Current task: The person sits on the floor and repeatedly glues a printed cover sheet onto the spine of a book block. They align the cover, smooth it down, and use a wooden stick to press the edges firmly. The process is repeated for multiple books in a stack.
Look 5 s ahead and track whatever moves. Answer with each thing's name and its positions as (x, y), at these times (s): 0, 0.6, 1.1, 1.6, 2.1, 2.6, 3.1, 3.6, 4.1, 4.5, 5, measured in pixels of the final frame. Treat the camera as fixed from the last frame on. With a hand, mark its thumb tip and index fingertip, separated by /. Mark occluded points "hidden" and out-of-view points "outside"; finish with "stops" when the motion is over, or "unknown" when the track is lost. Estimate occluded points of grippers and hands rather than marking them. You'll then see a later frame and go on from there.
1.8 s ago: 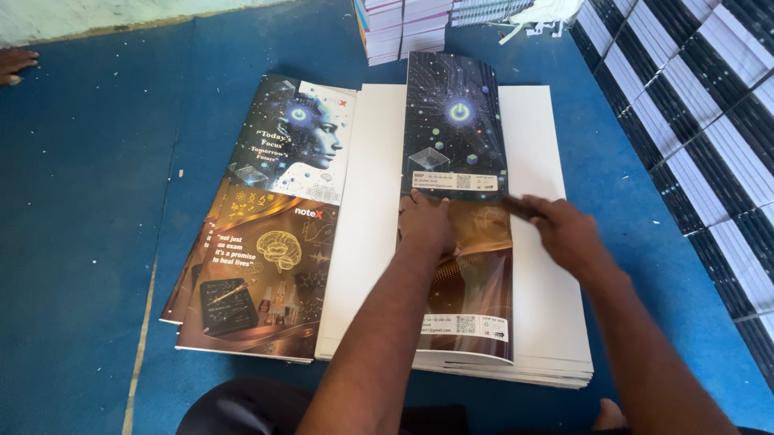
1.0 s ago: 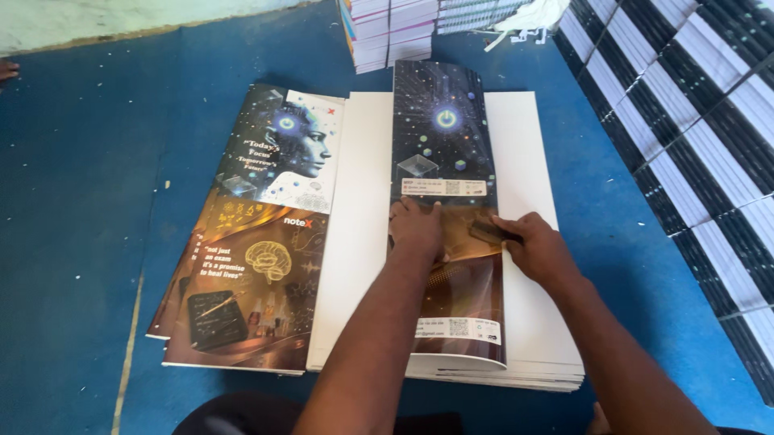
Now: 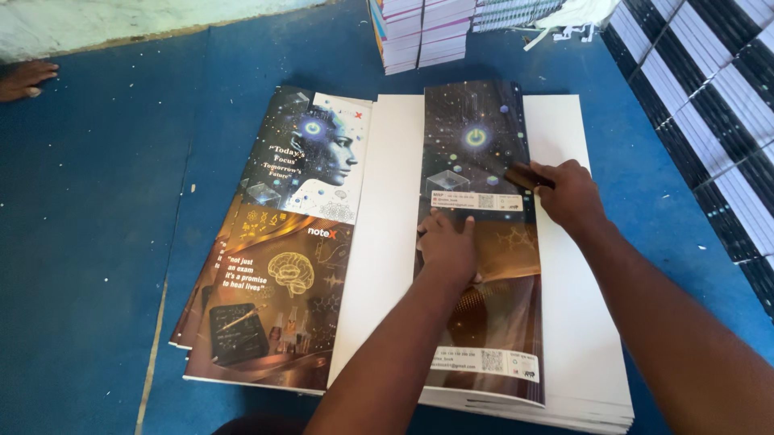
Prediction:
dark wooden stick: (528, 179) (532, 134) (526, 114) (524, 98) (517, 109) (511, 152) (510, 193) (511, 223) (517, 245) (519, 263) (521, 286)
right hand: (536, 190)/(532, 162) (537, 147)/(538, 122) (531, 127)/(536, 107) (531, 109)/(532, 87) (527, 118)/(523, 101) (525, 159)/(514, 142) (523, 198)/(512, 180) (530, 228)/(516, 209) (536, 254)/(522, 230) (536, 273)/(524, 249) (533, 296)/(527, 272)

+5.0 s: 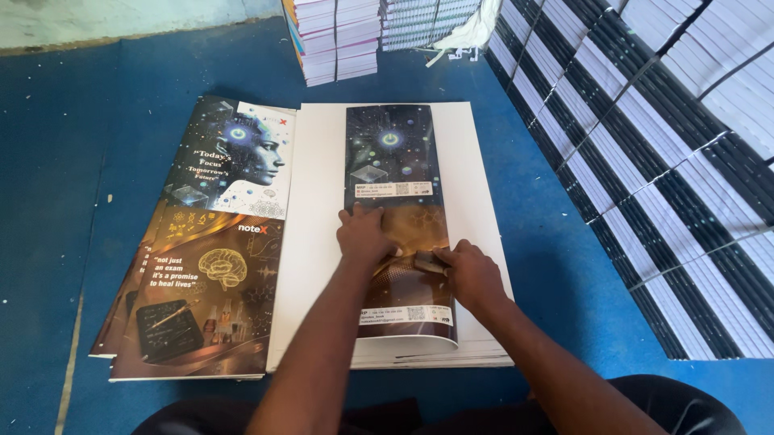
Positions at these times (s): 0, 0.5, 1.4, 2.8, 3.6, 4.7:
dark wooden stick: (433, 262) (430, 264) (437, 306) (524, 268) (557, 314) (557, 314)
printed cover sheet: (397, 213) (394, 211) (398, 221) (402, 219) (401, 222) (351, 186)
left hand: (397, 253)/(381, 211) (383, 272)/(389, 259) (399, 297)/(398, 258) (398, 296)/(399, 256) (398, 296)/(397, 258) (342, 262)/(337, 223)
right hand: (443, 269)/(437, 250) (442, 273)/(436, 250) (455, 304)/(439, 290) (526, 277)/(526, 258) (448, 283)/(458, 273) (436, 301)/(439, 275)

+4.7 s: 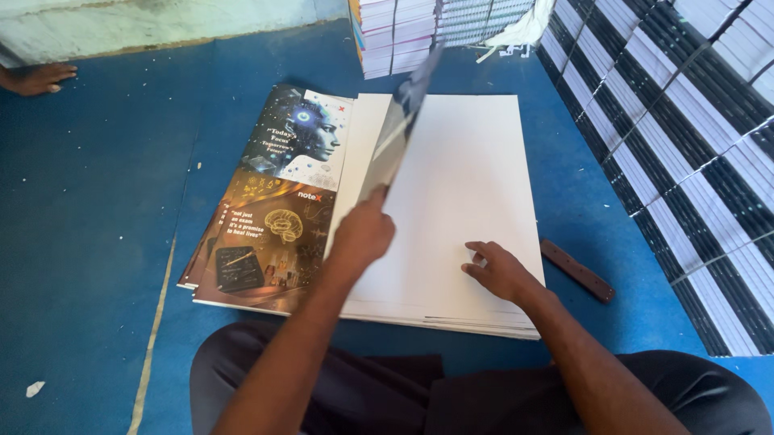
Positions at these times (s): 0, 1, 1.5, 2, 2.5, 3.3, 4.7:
printed cover sheet: (394, 151) (276, 178) (278, 183) (271, 181) stops
printed cover sheet: (445, 203) (445, 203) (445, 203) (429, 202) (439, 188) (449, 199) (466, 205)
left hand: (382, 216)/(380, 185) (236, 212)/(234, 194) (235, 229)/(215, 206) (338, 238)/(328, 224) (334, 242)/(322, 231) (344, 258)/(340, 243) (377, 247)/(371, 234)
right hand: (464, 266)/(470, 246) (490, 270)/(531, 248) (491, 269)/(530, 257) (498, 270)/(540, 251) (532, 238)/(538, 226) (550, 231)/(550, 241) (554, 208)/(555, 206)

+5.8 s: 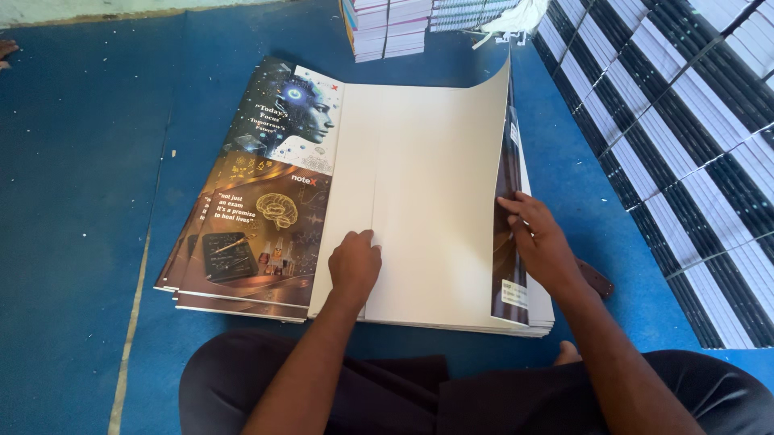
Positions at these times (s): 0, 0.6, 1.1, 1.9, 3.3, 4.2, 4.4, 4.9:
printed cover sheet: (453, 203) (471, 201) (459, 189) (430, 178) (424, 187) (427, 194) stops
left hand: (376, 248)/(368, 236) (371, 253)/(383, 227) (393, 229)/(390, 238) (392, 227)/(396, 236) (381, 231)/(364, 217) (378, 238)/(364, 215) (372, 236)/(364, 214) (371, 237)/(364, 216)
right hand: (511, 217)/(500, 200) (491, 225)/(479, 203) (448, 231)/(435, 209) (411, 235)/(400, 211) (438, 194)/(453, 163) (432, 200)/(447, 168) stops

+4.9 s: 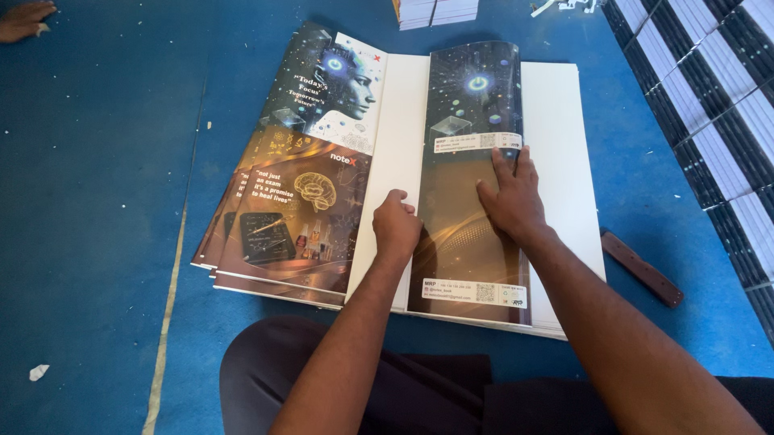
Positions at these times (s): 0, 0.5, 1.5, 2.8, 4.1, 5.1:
left hand: (411, 220)/(404, 196) (409, 220)/(403, 196) (419, 211)/(422, 191) (463, 197)/(464, 184) (458, 199)/(464, 188) (447, 216)/(466, 182)
right hand: (478, 184)/(497, 149) (478, 185)/(496, 149) (473, 189)/(492, 155) (469, 192)/(494, 156) (585, 219)/(583, 206) (625, 266)/(629, 254)

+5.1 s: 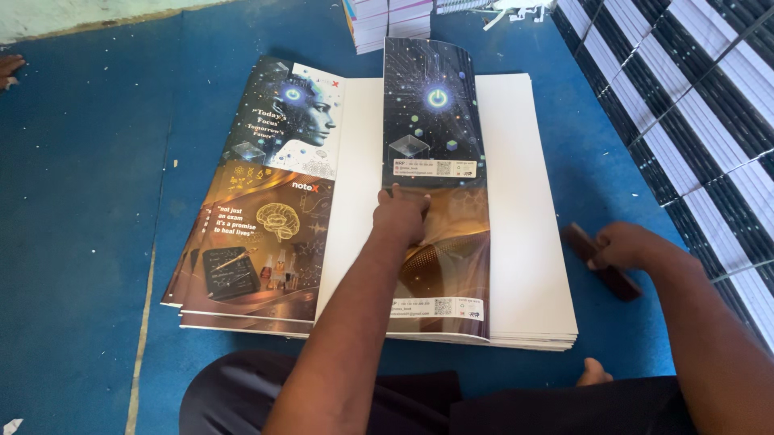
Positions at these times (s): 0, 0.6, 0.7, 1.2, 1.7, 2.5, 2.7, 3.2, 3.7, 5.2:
dark wooden stick: (600, 262) (476, 220) (474, 224) (476, 222) (471, 187) (479, 140) (477, 127) (478, 106) (475, 88) (470, 99)
left hand: (414, 232)/(430, 197) (428, 250)/(428, 201) stops
right hand: (591, 267)/(595, 255) (495, 231)/(479, 208) (491, 235)/(477, 213) (490, 238)/(477, 213) (490, 200)/(478, 178) (490, 157)/(486, 135) (490, 147)/(486, 125) (490, 125)/(489, 103) (486, 107)/(489, 87) (484, 119)/(480, 102)

